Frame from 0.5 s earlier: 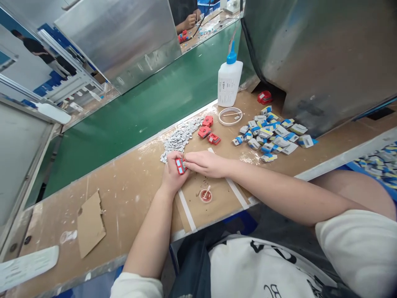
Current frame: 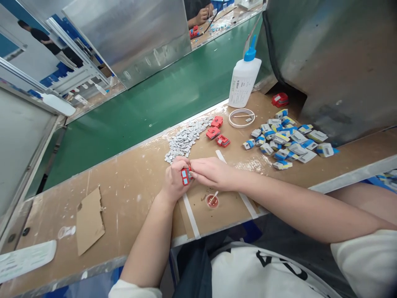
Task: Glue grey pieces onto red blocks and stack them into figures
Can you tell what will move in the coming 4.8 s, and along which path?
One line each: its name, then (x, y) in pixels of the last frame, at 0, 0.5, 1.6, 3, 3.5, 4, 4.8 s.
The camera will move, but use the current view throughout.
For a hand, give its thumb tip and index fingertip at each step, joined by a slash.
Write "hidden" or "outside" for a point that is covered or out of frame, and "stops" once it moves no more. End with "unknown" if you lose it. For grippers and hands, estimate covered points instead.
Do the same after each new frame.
red block with grey pieces: (185, 176) (188, 166) (188, 163) (187, 172) (188, 169) (189, 171) (187, 165)
left hand: (200, 175)/(189, 169) (194, 170)/(188, 160) unknown
right hand: (190, 176)/(198, 180) (190, 162)/(198, 170) (192, 168)/(199, 170) (196, 175)/(197, 180) (196, 171)/(199, 177) (194, 174)/(202, 180) (191, 164)/(199, 172)

